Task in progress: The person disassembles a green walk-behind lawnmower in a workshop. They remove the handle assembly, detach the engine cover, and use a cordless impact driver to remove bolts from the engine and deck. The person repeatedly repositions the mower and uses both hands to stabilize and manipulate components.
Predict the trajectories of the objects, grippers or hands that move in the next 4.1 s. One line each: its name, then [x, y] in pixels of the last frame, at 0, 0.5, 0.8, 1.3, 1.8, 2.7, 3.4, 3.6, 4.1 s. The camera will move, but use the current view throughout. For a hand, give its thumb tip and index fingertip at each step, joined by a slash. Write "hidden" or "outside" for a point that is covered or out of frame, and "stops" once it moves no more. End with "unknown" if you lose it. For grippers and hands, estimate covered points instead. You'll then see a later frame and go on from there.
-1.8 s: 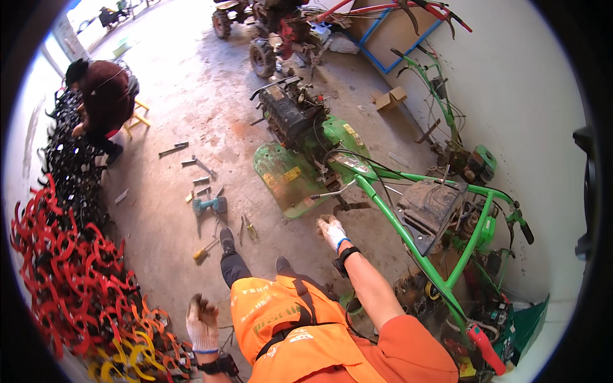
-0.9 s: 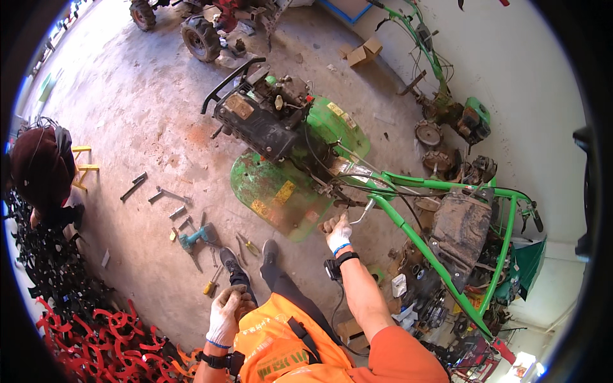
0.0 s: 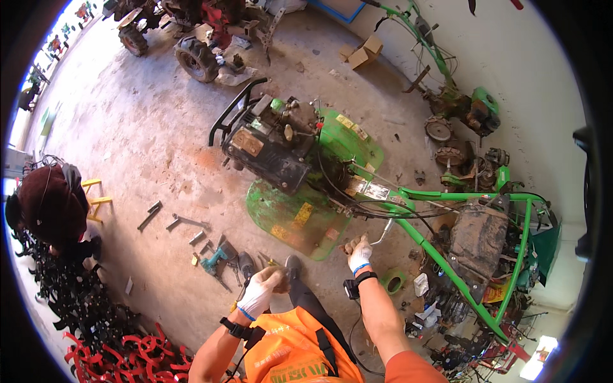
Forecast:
left hand: [279, 272]/[285, 271] [219, 278]/[226, 278] [227, 270]/[234, 270] [236, 267]/[240, 268] [239, 230]/[246, 229] [214, 283]/[218, 283] [254, 255]/[255, 250] [227, 249]/[231, 246] [214, 236]/[221, 236]
right hand: [366, 231]/[359, 243] [373, 232]/[367, 242] [372, 230]/[365, 240] [370, 227]/[363, 239] [369, 242]/[363, 249] [291, 193]/[307, 150] [285, 180]/[300, 140] [281, 182]/[298, 143] [302, 195]/[322, 149]

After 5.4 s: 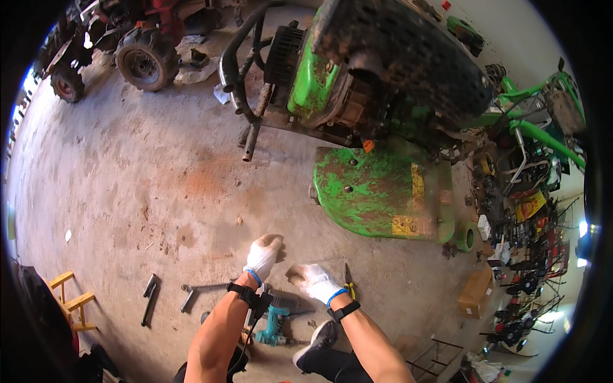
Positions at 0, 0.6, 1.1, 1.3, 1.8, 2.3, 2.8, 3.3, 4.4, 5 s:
teal cordless impact driver: [276, 321] [276, 321] [276, 321] [276, 321] [276, 321] [266, 323] [278, 311] [220, 292] [180, 253] [163, 111]
long steel socket: [301, 343] [301, 343] [301, 343] [301, 343] [301, 343] [304, 342] [323, 300] [269, 243] [250, 191] [278, 60]
left hand: [280, 240]/[284, 238] [301, 185]/[304, 184] [272, 221]/[273, 222] [276, 234]/[274, 235] [279, 286]/[288, 280] [272, 326]/[271, 323] [276, 311]/[285, 300] [227, 296]/[243, 278] [201, 262]/[216, 244] [198, 127]/[213, 129]
right hand: [291, 278]/[291, 274] [293, 240]/[296, 233] [349, 268]/[350, 263] [367, 282]/[369, 278] [331, 310]/[336, 306] [309, 330]/[313, 323] [357, 275]/[359, 271] [274, 258]/[266, 232] [300, 193]/[316, 159] [403, 51]/[432, 18]

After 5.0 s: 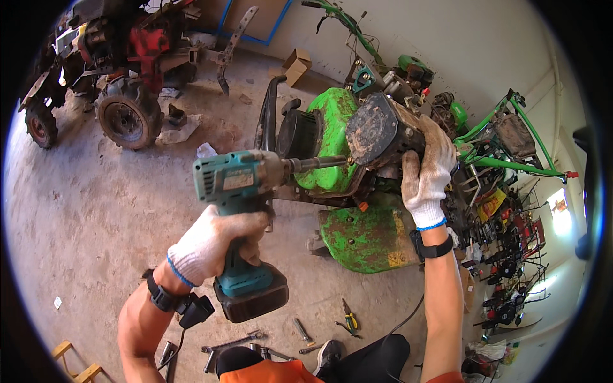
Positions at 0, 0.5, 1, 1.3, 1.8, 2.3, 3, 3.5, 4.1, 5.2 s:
teal cordless impact driver: [241, 211] [244, 176] [266, 182] [259, 189] [245, 301] [223, 342] [222, 340] [220, 350] [217, 349] [247, 309]
long steel socket: [324, 162] [329, 158] [324, 154] [316, 155] [295, 244] [320, 306] [306, 315] stops
long steel socket: [281, 354] [281, 354] [281, 354] [281, 354] [281, 354] [281, 354] [281, 354] [281, 354] [277, 348] [284, 260]
screwdriver bit with socket adapter: [310, 349] [310, 349] [310, 349] [310, 349] [310, 349] [310, 349] [310, 349] [296, 338] [282, 343] [282, 343]
left hand: [262, 219]/[266, 217] [255, 183]/[262, 198] [235, 164]/[256, 188] [224, 171]/[247, 191] [252, 310]/[255, 287] [229, 347]/[225, 333] [220, 341]/[217, 325] [221, 350]/[218, 334] [226, 349]/[221, 334] [256, 280]/[248, 258]
right hand: [405, 150]/[424, 120] [416, 150]/[428, 121] [402, 148]/[430, 118] [400, 144]/[427, 116] [329, 253]/[338, 206] [321, 311]/[323, 306] [313, 355]/[312, 348] [294, 338]/[292, 331] [279, 352]/[276, 346] [286, 255]/[286, 242]

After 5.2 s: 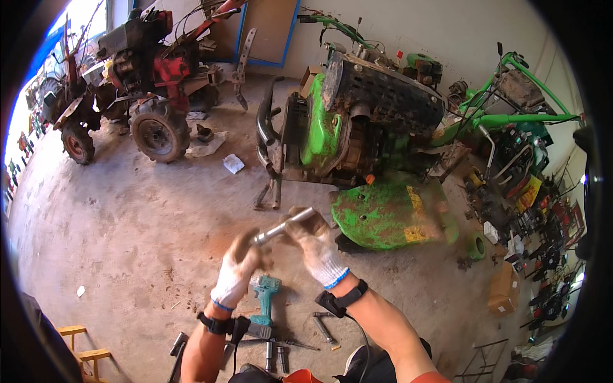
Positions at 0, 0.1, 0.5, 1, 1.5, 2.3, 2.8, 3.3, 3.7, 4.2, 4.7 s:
long steel socket: [284, 226] [292, 203] [307, 123] [313, 120] [301, 122] [305, 223] [324, 303] [327, 313] [320, 309] [309, 270] [290, 261]
screwdriver bit with socket adapter: [302, 345] [302, 345] [302, 345] [302, 345] [302, 345] [302, 345] [302, 345] [302, 345] [290, 312] [265, 224] [299, 116]
left hand: [262, 253]/[259, 238] [270, 225]/[264, 207] [278, 131]/[277, 120] [286, 119]/[285, 115] [266, 127]/[268, 121] [272, 243]/[272, 231] [278, 365]/[273, 358] [285, 354]/[279, 346] [289, 345]/[289, 341] [228, 235]/[230, 218] [268, 116]/[269, 107]
right hand: [288, 223]/[289, 213] [292, 204]/[291, 193] [307, 170]/[309, 158] [327, 174]/[325, 165] [323, 190]/[321, 178] [287, 234]/[290, 218] [321, 311]/[321, 301] [321, 316]/[322, 308] [313, 318]/[311, 308] [300, 267]/[296, 264] [278, 262]/[276, 257]

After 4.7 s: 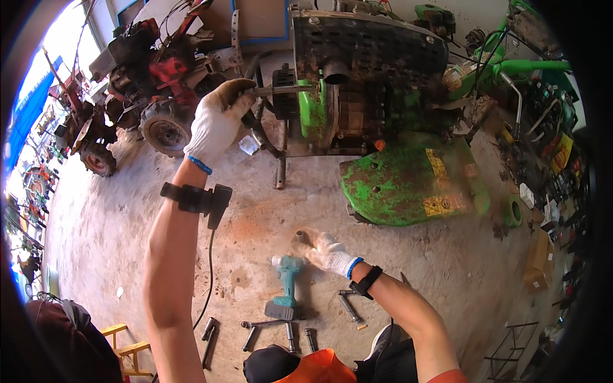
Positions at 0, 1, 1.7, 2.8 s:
long steel socket: [305, 241] [336, 249] [334, 278] [326, 288]
screwdriver bit with socket adapter: [281, 90] [250, 230] [318, 325] [318, 325]
dark steel socket with collar: [312, 340] [312, 340] hidden [285, 260]
left hand: [249, 97]/[250, 88] [224, 243]/[224, 227] [311, 341]/[318, 333] [272, 274]/[271, 260]
right hand: [293, 243]/[293, 237] [326, 245]/[329, 241] [326, 278]/[332, 278] [285, 258]/[281, 255]

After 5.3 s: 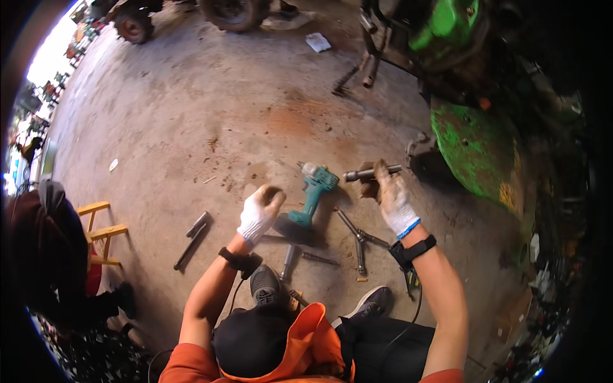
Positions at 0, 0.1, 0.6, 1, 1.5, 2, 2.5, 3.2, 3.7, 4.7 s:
teal cordless impact driver: [312, 197] [312, 197] [317, 190] [276, 196] [275, 226] [288, 245] [278, 219] [306, 240] [302, 235] [315, 224]
dark steel socket with collar: [370, 173] [391, 182] [376, 183] [380, 167] [350, 167] [358, 175] [362, 164] [358, 164] [361, 165] [373, 174]
left hand: [285, 194]/[282, 191] [299, 219]/[290, 205] [323, 213]/[309, 199] [296, 209]/[295, 189] [296, 243]/[307, 216] [316, 248]/[318, 229] [299, 231]/[301, 211] [319, 241]/[314, 217] [326, 247]/[329, 230] [325, 230]/[326, 207]
right hand: [387, 166]/[369, 164] [397, 170]/[384, 177] [382, 171]/[373, 180] [391, 158]/[377, 160] [370, 149]/[340, 160] [368, 147]/[349, 168] [355, 150]/[360, 156] [345, 147]/[342, 160] [348, 151]/[338, 176] [364, 172]/[357, 176]

